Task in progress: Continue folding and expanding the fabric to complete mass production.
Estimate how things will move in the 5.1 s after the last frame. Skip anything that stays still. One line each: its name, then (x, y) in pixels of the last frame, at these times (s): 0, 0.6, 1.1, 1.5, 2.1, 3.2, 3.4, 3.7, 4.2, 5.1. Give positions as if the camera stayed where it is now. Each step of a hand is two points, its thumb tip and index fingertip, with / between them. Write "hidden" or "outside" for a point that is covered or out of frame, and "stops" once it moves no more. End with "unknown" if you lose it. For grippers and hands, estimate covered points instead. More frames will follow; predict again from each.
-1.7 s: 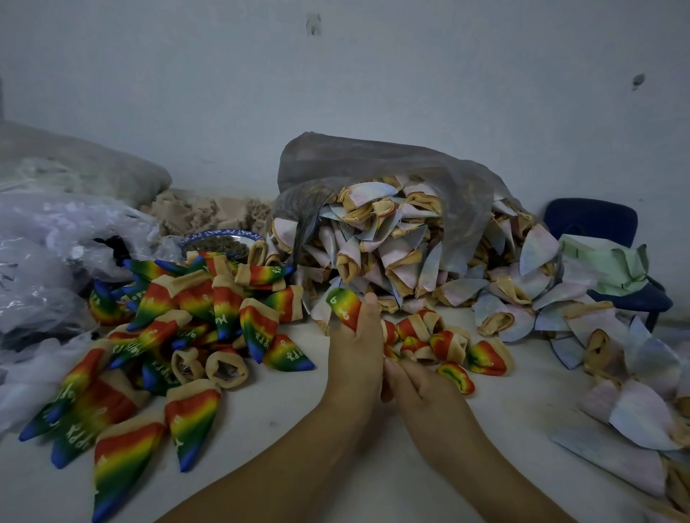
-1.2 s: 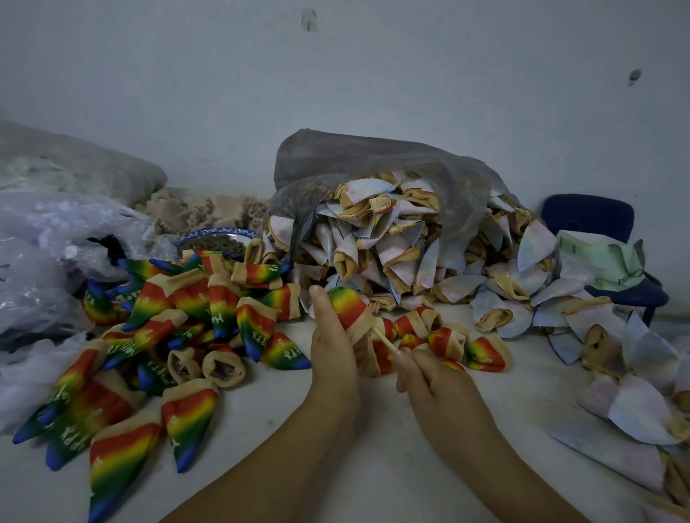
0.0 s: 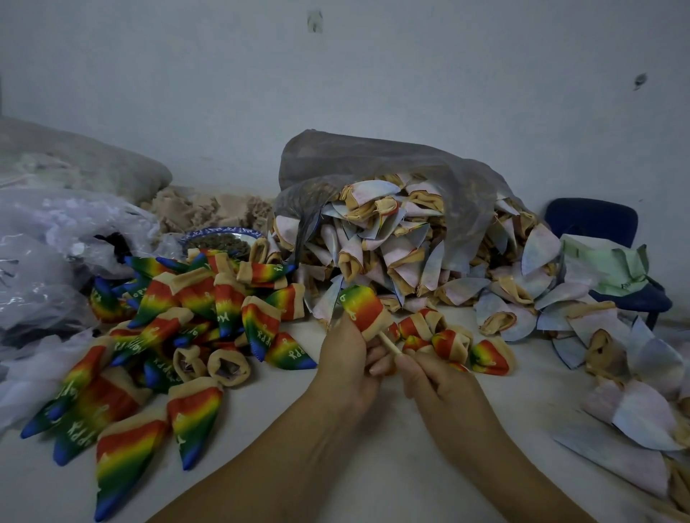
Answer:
rainbow fabric cone hat: (364, 308) (353, 313) (377, 303) (364, 317) (380, 303) (373, 310) (384, 301) (383, 311) (375, 323) (363, 315)
thin wooden stick: (394, 347) (399, 349) (397, 340) (407, 342) (400, 337) (415, 333) (418, 332) (412, 343) (418, 343) (395, 357)
left hand: (367, 310)/(371, 328) (359, 312)/(360, 332) (370, 312)/(392, 337) (374, 325)/(378, 337) (387, 328)/(396, 342) (397, 340)/(387, 349) (367, 303)/(378, 309) (365, 289)/(372, 286) (376, 298)/(381, 299) (370, 297)/(383, 344)
right hand: (403, 359)/(402, 392) (421, 367)/(425, 382) (400, 346)/(397, 384) (416, 350)/(421, 379) (404, 342)/(403, 386) (414, 343)/(406, 387) (433, 342)/(418, 368) (422, 347)/(416, 371) (421, 353)/(421, 365) (397, 359)/(389, 384)

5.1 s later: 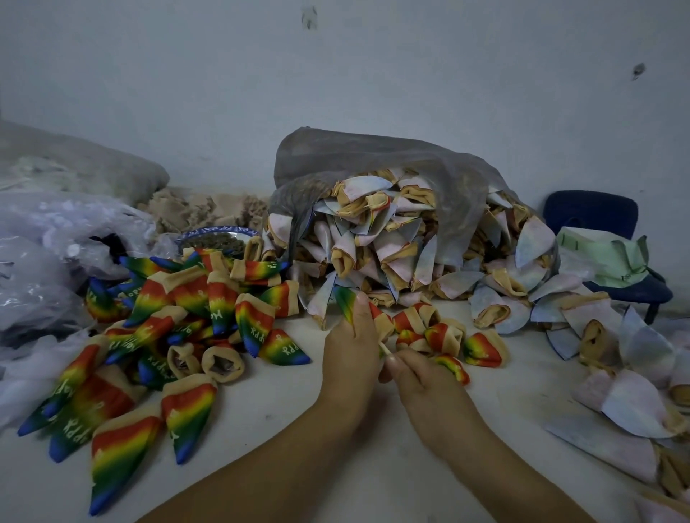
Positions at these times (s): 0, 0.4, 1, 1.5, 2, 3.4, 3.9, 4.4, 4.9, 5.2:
rainbow fabric cone hat: (355, 310) (364, 318) (363, 309) (376, 311) (387, 318) (383, 322) (396, 310) (387, 308) (384, 316) (387, 318)
thin wooden stick: (386, 350) (397, 343) (391, 347) (413, 340) (421, 348) hidden hidden (436, 333) (435, 337) (428, 339)
left hand: (361, 291)/(375, 338) (352, 303)/(376, 332) (368, 296)/(382, 346) (381, 303)/(393, 342) (402, 318)/(412, 347) (397, 314)/(410, 352) (403, 310)/(411, 317) (389, 327)/(392, 307) (376, 303)/(383, 298) (379, 304)/(389, 302)
right hand: (389, 353)/(381, 377) (405, 346)/(401, 359) (393, 347)/(384, 369) (419, 341)/(411, 364) (424, 355)/(406, 364) (415, 346)/(404, 363) (436, 336)/(427, 352) (443, 341)/(431, 338) (438, 343)/(430, 340) (438, 349)/(428, 353)

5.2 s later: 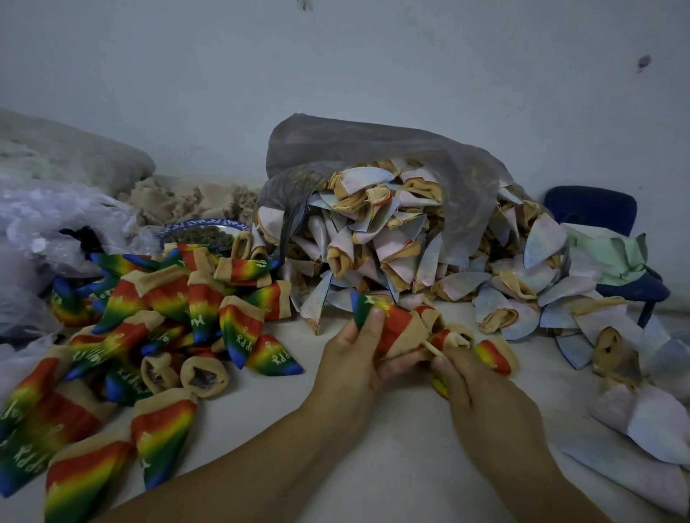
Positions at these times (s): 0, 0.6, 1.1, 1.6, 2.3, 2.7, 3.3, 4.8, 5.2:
rainbow fabric cone hat: (388, 326) (394, 331) (393, 335) (346, 326) (410, 343) (422, 334) (408, 347) (280, 310) (280, 310)
thin wooden stick: (434, 350) (438, 341) (432, 355) (450, 347) (450, 326) (491, 325) (452, 323) (430, 337) (445, 339)
left hand: (380, 310)/(390, 308) (392, 316)/(403, 324) (400, 313)/(407, 360) (350, 317)/(361, 293) (405, 317)/(411, 353) (429, 326)/(429, 327) (404, 321)/(412, 345) (411, 327)/(434, 315) (424, 339)/(432, 323)
right hand: (447, 364)/(433, 364) (444, 346)/(430, 347) (435, 354)/(420, 359) (453, 349)/(456, 365) (429, 346)/(428, 348) (455, 333)/(438, 341) (421, 351)/(414, 350) (412, 366)/(418, 320) (435, 350)/(418, 323)

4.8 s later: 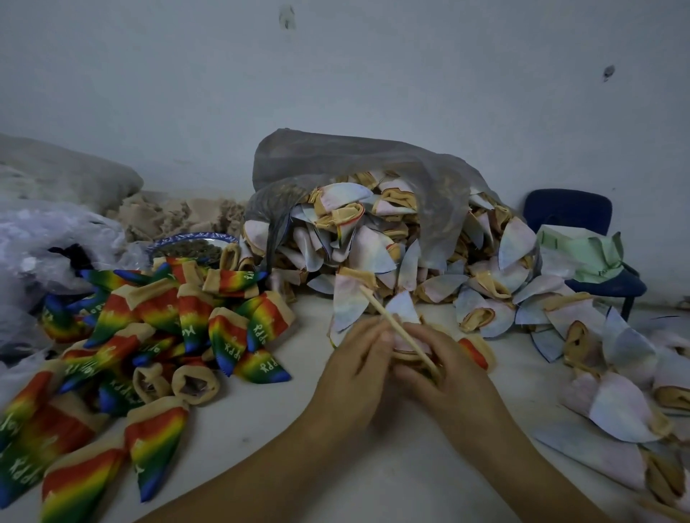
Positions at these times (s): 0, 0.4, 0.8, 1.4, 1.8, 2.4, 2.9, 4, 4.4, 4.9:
thin wooden stick: (408, 338) (421, 338) (429, 328) (453, 309) (448, 314) (458, 309) (415, 330) (459, 349) (470, 339) (426, 313)
rainbow fabric cone hat with pale lining: (404, 324) (405, 331) (410, 333) (419, 341) (415, 347) (414, 346) (404, 348) (401, 350) (406, 347) (354, 337)
left hand: (389, 328)/(410, 316) (402, 339)/(409, 324) (390, 335)/(404, 322) (409, 336)/(419, 326) (397, 335)/(423, 340) (407, 334)/(411, 327) (380, 329)/(402, 333) (392, 341)/(398, 339) (419, 329)/(417, 301) (350, 305)/(372, 310)
right hand: (392, 365)/(397, 322) (412, 349)/(397, 324) (427, 341)/(420, 363) (434, 332)/(417, 340) (436, 334)/(414, 348) (434, 334)/(410, 339) (416, 344)/(412, 353) (421, 342)/(412, 349) (428, 338)/(410, 343) (424, 340)/(410, 365)

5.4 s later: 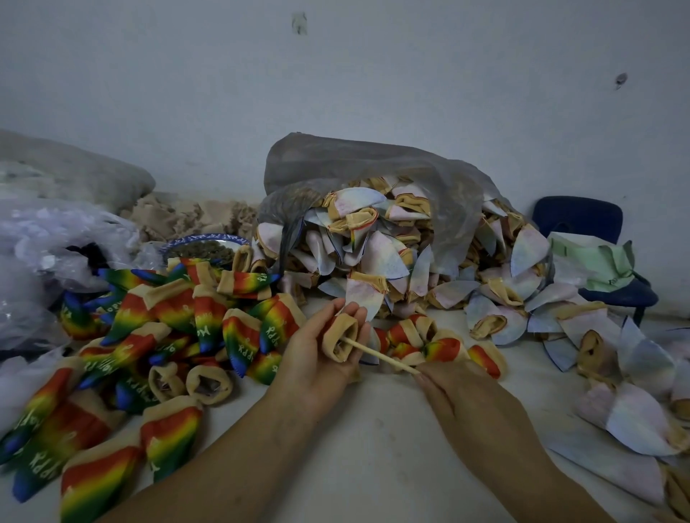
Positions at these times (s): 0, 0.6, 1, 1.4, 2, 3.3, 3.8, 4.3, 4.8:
thin wooden stick: (390, 360) (392, 366) (392, 371) (393, 363) (385, 362) (406, 364) (394, 369) (399, 365) (395, 361)
rainbow fabric cone hat with pale lining: (341, 336) (343, 346) (350, 352) (347, 331) (340, 326) (357, 330) (353, 326) stops
left hand: (341, 305)/(355, 304) (349, 302)/(353, 299) (352, 302)/(360, 315) (371, 307)/(374, 333) (353, 286)/(347, 338) (382, 310)/(385, 347) (373, 302)/(374, 359) (360, 303)/(369, 349) (349, 303)/(377, 370)
right hand: (419, 367)/(404, 365) (414, 376)/(401, 363) (405, 379)/(394, 368) (411, 377)/(402, 380) (401, 378)/(406, 406) (421, 383)/(424, 400) (398, 380)/(393, 409) (418, 376)/(406, 393) (407, 373)/(405, 406)

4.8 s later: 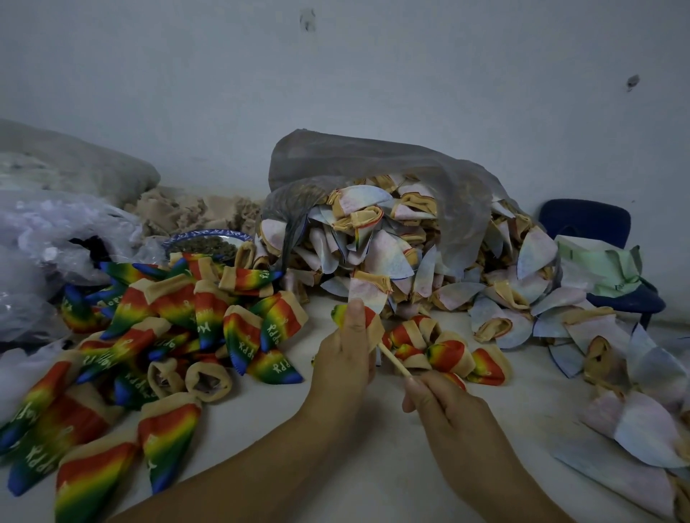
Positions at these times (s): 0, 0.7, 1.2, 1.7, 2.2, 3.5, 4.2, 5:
thin wooden stick: (398, 363) (420, 357) (409, 369) (420, 357) (424, 353) (396, 378) (418, 376) (417, 366)
rainbow fabric cone hat with pale lining: (359, 325) (362, 328) (368, 331) (368, 336) (364, 326) (352, 328) (374, 339) (362, 337)
left hand: (352, 302)/(379, 372) (371, 313)/(379, 376) (381, 317)/(401, 372) (380, 320)/(379, 317) (376, 318)/(379, 305) (379, 317)/(397, 367) (393, 320)/(428, 360) (391, 327)/(407, 349)
right hand: (410, 376)/(406, 409) (436, 371)/(421, 377) (408, 376)/(388, 378) (431, 367)/(423, 381) (447, 371)/(438, 384) (395, 380)/(383, 402) (426, 382)/(412, 404) (428, 382)/(416, 391)

